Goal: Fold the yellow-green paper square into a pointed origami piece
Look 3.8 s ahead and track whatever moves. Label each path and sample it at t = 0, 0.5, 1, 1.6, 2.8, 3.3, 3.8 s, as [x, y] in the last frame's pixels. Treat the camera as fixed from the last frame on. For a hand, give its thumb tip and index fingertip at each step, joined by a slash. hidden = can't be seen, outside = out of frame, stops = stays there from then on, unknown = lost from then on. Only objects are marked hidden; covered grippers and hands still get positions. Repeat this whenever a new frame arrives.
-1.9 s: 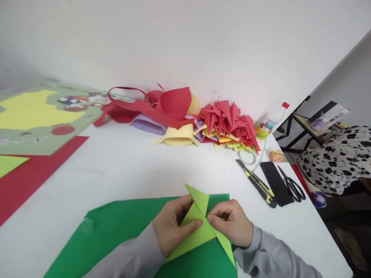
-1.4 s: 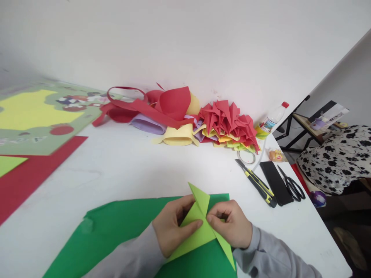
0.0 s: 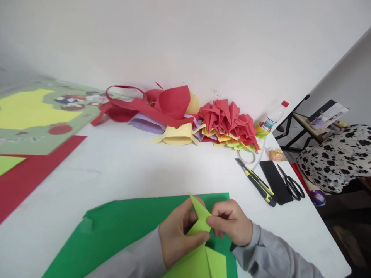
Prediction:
yellow-green folded origami paper: [199, 247] [199, 247] [213, 206] [196, 209] [200, 215] [198, 216] [197, 223]
right hand: [204, 220]/[213, 230] [208, 210]/[211, 226] [226, 183]/[224, 194] [217, 202]/[218, 200] [210, 206]/[212, 205] [213, 206]/[211, 202] [214, 235]/[201, 225]

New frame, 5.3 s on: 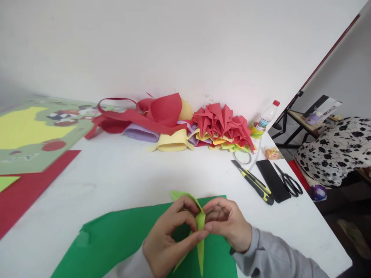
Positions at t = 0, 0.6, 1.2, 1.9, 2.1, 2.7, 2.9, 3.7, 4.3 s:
yellow-green folded origami paper: [199, 220] [199, 218] [198, 216] [199, 216] [199, 215] [194, 213] [193, 214] [195, 216] [199, 215]
left hand: [202, 226]/[193, 238] [200, 225]/[195, 237] [197, 224]/[196, 235] [196, 226]/[199, 236] [197, 226]/[204, 233] [179, 214]/[200, 214] [180, 217]/[201, 215] [182, 218]/[200, 219] [188, 225]/[207, 215]
right hand: [203, 234]/[204, 212] [201, 233]/[205, 212] [199, 235]/[206, 211] [202, 228]/[209, 207] [208, 220]/[210, 206] [212, 212]/[206, 214] [209, 207]/[202, 214] [211, 208]/[207, 214] [219, 216]/[212, 225]

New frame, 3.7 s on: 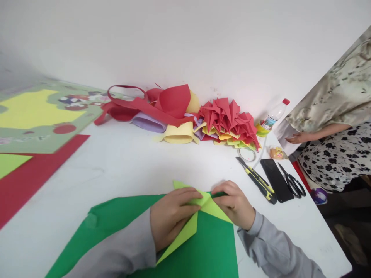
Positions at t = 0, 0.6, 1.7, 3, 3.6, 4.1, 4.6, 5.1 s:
yellow-green folded origami paper: [199, 208] [202, 208] [201, 206] [202, 206] [204, 204] [204, 199] stops
left hand: [186, 209]/[203, 211] [191, 216]/[211, 209] [189, 212]/[205, 206] [184, 215]/[205, 209] [189, 218]/[206, 211] [189, 233]/[211, 203] [189, 225]/[211, 201] [196, 222]/[211, 200]
right hand: [215, 202]/[210, 208] [222, 211]/[214, 219] [224, 203]/[213, 204] [214, 236]/[213, 214] [215, 213]/[214, 210] [218, 214]/[214, 203] [220, 208]/[217, 202] [234, 188]/[231, 183]

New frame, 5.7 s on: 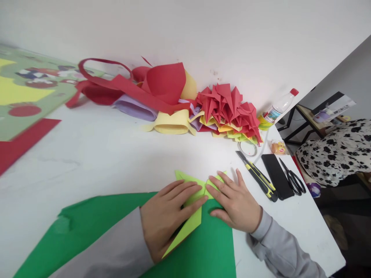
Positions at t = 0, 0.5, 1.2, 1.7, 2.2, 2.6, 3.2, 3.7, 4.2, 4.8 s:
left hand: [183, 227]/[207, 198] [188, 225]/[206, 200] [182, 221]/[203, 200] [183, 224]/[206, 198] [185, 218]/[207, 199] [185, 221]/[208, 199] [191, 218]/[207, 198] stops
right hand: [209, 214]/[205, 187] [208, 215]/[203, 192] [211, 211]/[205, 190] [211, 211]/[205, 191] [209, 214]/[205, 192] [207, 212]/[200, 189] [204, 205]/[204, 179] [204, 207]/[202, 184] [205, 203]/[203, 178] [204, 201]/[205, 179]

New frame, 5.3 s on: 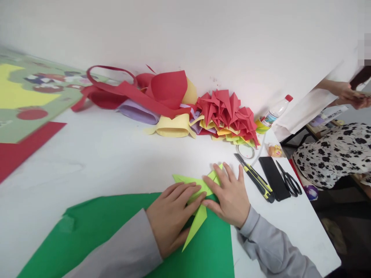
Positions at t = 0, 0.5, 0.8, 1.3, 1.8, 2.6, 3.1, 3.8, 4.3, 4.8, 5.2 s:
yellow-green folded origami paper: [202, 195] [201, 195] [198, 200] [196, 209] [194, 213] [191, 208] [194, 207] [195, 207] [193, 208] [196, 206] [197, 206]
left hand: [187, 219]/[206, 197] [188, 218]/[210, 196] [181, 204]/[200, 192] [192, 209]/[202, 212] [195, 212]/[193, 226] [187, 198]/[198, 199] [187, 207]/[199, 204] [183, 208]/[198, 205] [178, 217]/[205, 206] [183, 215]/[205, 207] [186, 215]/[205, 207]
right hand: [203, 200]/[204, 177] [218, 183]/[227, 161] [218, 197]/[214, 195] [208, 217]/[204, 219] [202, 233]/[201, 219] [209, 193]/[208, 184] [207, 191]/[209, 179] [214, 185]/[209, 183] [210, 179]/[208, 177] [207, 191]/[210, 171] [208, 197]/[216, 169]

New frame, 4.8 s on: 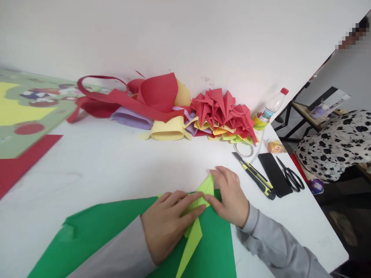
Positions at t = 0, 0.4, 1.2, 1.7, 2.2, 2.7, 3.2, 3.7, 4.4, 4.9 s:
left hand: [182, 217]/[205, 207] [186, 216]/[204, 208] [197, 221]/[208, 207] [190, 216]/[207, 204] [187, 221]/[204, 209] [178, 218]/[203, 205] [185, 219]/[203, 207] [187, 212]/[196, 198] [204, 211]/[195, 199] [198, 210]/[197, 202]
right hand: [206, 191]/[208, 171] [207, 197]/[213, 169] [196, 212]/[206, 176] [209, 194]/[205, 176] [212, 193]/[205, 176] [208, 197]/[205, 176] [213, 184]/[210, 168] [205, 217]/[200, 203] [205, 198]/[209, 209] [203, 220]/[200, 207]

